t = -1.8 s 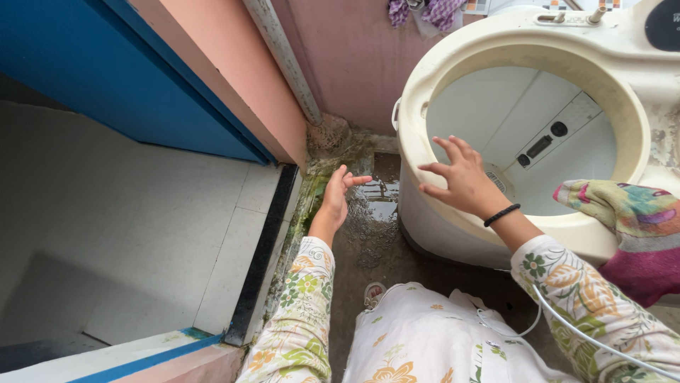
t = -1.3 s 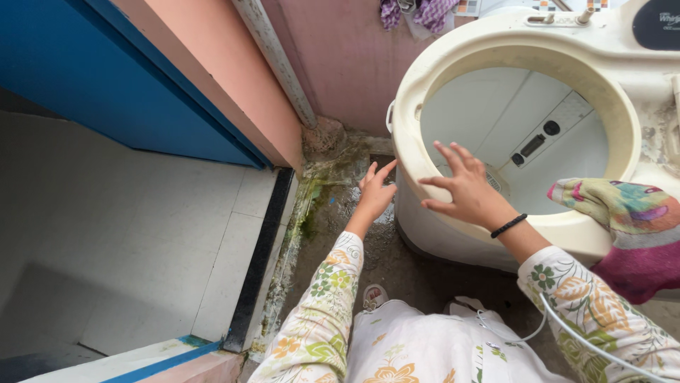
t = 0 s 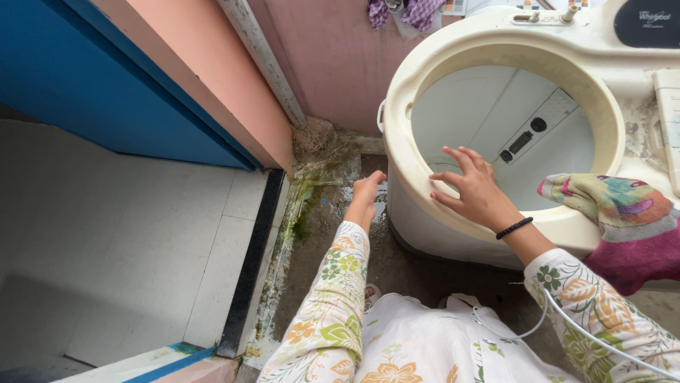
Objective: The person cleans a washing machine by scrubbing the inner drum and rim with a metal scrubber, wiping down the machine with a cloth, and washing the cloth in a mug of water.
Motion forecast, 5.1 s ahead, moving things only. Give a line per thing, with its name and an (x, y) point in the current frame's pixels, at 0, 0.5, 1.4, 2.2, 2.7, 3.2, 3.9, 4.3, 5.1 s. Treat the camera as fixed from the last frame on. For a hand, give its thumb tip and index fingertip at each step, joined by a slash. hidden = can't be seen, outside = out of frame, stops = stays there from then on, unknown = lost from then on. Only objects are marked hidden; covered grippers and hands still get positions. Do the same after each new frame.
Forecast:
left hand: (384, 177)/(385, 178) (402, 174)/(402, 178) (379, 179)/(381, 181) (328, 181)/(329, 163) (339, 196)/(349, 169) (321, 192)/(324, 178) (368, 193)/(380, 154) (347, 213)/(341, 205) (327, 208)/(327, 190)
right hand: (435, 198)/(433, 183) (421, 197)/(422, 176) (418, 193)/(423, 176) (358, 182)/(350, 155) (339, 183)/(335, 167) (360, 154)/(363, 152) (402, 178)/(402, 142) (401, 179)/(405, 146) (372, 166)/(376, 140)

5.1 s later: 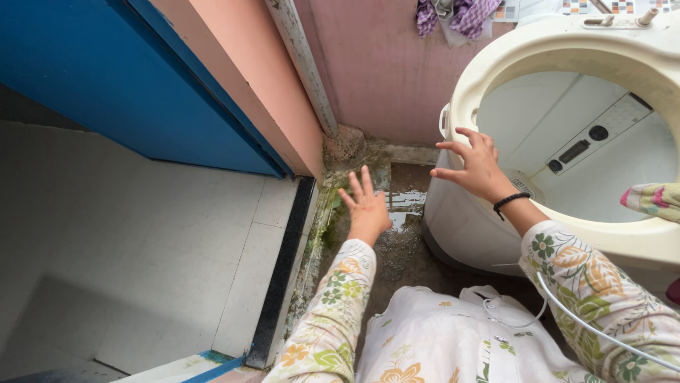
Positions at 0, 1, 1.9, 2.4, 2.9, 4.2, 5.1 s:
left hand: (383, 222)/(382, 203) (358, 176)/(411, 197) (361, 175)/(413, 197) (362, 176)/(405, 198) (368, 194)/(358, 178) (421, 201)/(415, 166) (595, 271)/(596, 266)
right hand: (435, 178)/(438, 151) (397, 203)/(391, 193) (400, 214)/(385, 194) (403, 205)/(404, 200) (426, 192)/(402, 163) (526, 215)/(536, 183) (670, 230)/outside

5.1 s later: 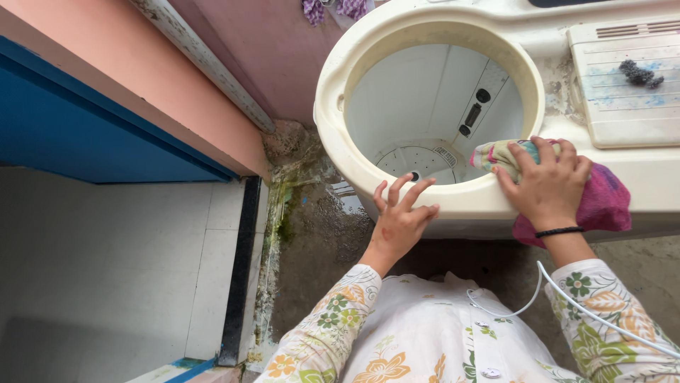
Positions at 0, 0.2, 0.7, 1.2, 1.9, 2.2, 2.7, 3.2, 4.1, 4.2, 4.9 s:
left hand: (435, 218)/(435, 213) (432, 216)/(431, 216) (433, 211)/(431, 210) (432, 218)/(429, 205) (401, 214)/(400, 211) (424, 215)/(425, 210) (570, 196)/(575, 184) (628, 170)/(636, 140) (637, 146)/(663, 135) (639, 145)/(660, 135) (523, 157)/(508, 135)
right hand: (500, 170)/(515, 151) (498, 170)/(512, 149) (496, 166)/(511, 146) (497, 173)/(513, 153) (430, 214)/(430, 196) (427, 218)/(418, 199) (638, 183)/(629, 171) outside outside outside (572, 210)/(577, 164)

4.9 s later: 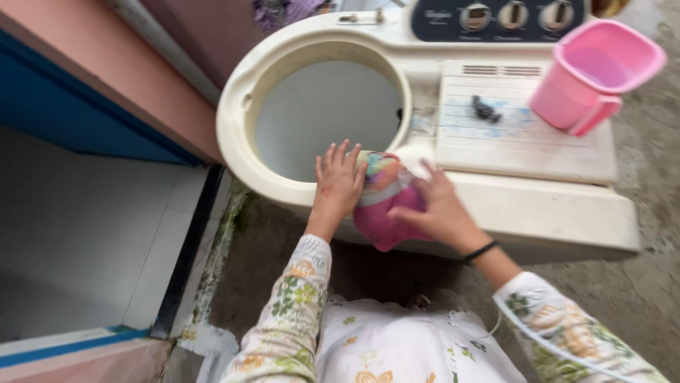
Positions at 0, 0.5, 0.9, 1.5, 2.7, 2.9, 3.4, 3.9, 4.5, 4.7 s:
pink and multicolored cloth: (385, 198) (373, 188) (251, 189) (371, 196) (371, 205) (343, 200) (231, 174) (203, 152) (325, 205) (347, 199)
left hand: (364, 166)/(359, 146) (257, 172)/(243, 151) (235, 171)/(248, 151) (260, 177)/(247, 151) (384, 184)/(364, 184) (357, 193)/(339, 189) (245, 174)/(229, 155) (221, 154)/(207, 121) (325, 239)/(326, 202) (355, 220)/(354, 183)
right hand: (393, 216)/(408, 178) (383, 186)/(383, 157) (249, 199)/(259, 173) (383, 210)/(383, 188) (402, 203)/(411, 185) (371, 207)/(378, 179) (250, 205)/(274, 169) (223, 189)/(217, 153) (348, 218)/(360, 194) (360, 204)/(375, 184)

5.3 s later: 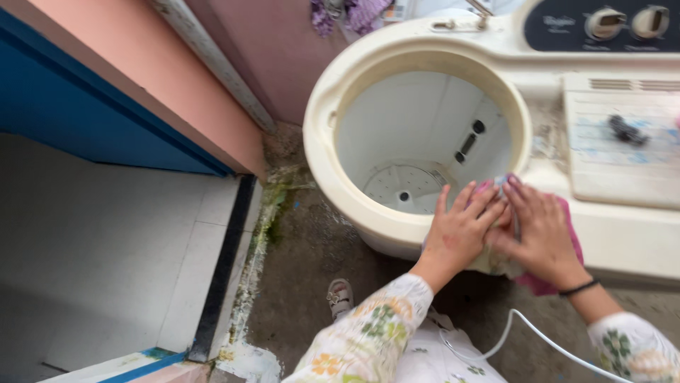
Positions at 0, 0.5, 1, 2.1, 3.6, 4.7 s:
pink and multicolored cloth: (512, 232) (328, 183) (346, 103) (384, 59) (327, 137) (338, 170)
left hand: (488, 221)/(502, 194) (286, 167)/(271, 141) (306, 115)/(304, 95) (334, 95)/(317, 66) (290, 93)/(292, 77) (291, 104)/(304, 100)
right hand: (494, 230)/(505, 185) (309, 193)/(299, 154) (337, 79)/(353, 56) (368, 37)/(384, 26) (318, 139)/(317, 116) (323, 184)/(322, 161)

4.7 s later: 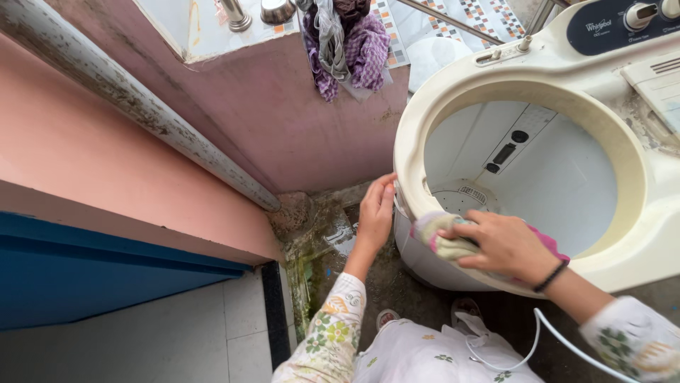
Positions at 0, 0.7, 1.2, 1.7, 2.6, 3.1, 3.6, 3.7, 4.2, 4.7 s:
pink and multicolored cloth: (473, 240) (570, 277) outside outside outside outside outside outside outside outside
left hand: (389, 186)/(394, 176) (486, 235)/(478, 217) (543, 266)/(516, 240) (578, 273)/(547, 244) (585, 230)/(550, 204) outside outside/(655, 191) outside (669, 235)/(624, 208) (568, 240)/(533, 216)
right hand: (463, 263)/(443, 236) (531, 306)/(509, 277) outside (668, 248)/outside outside outside outside outside outside (618, 200)/(618, 180)

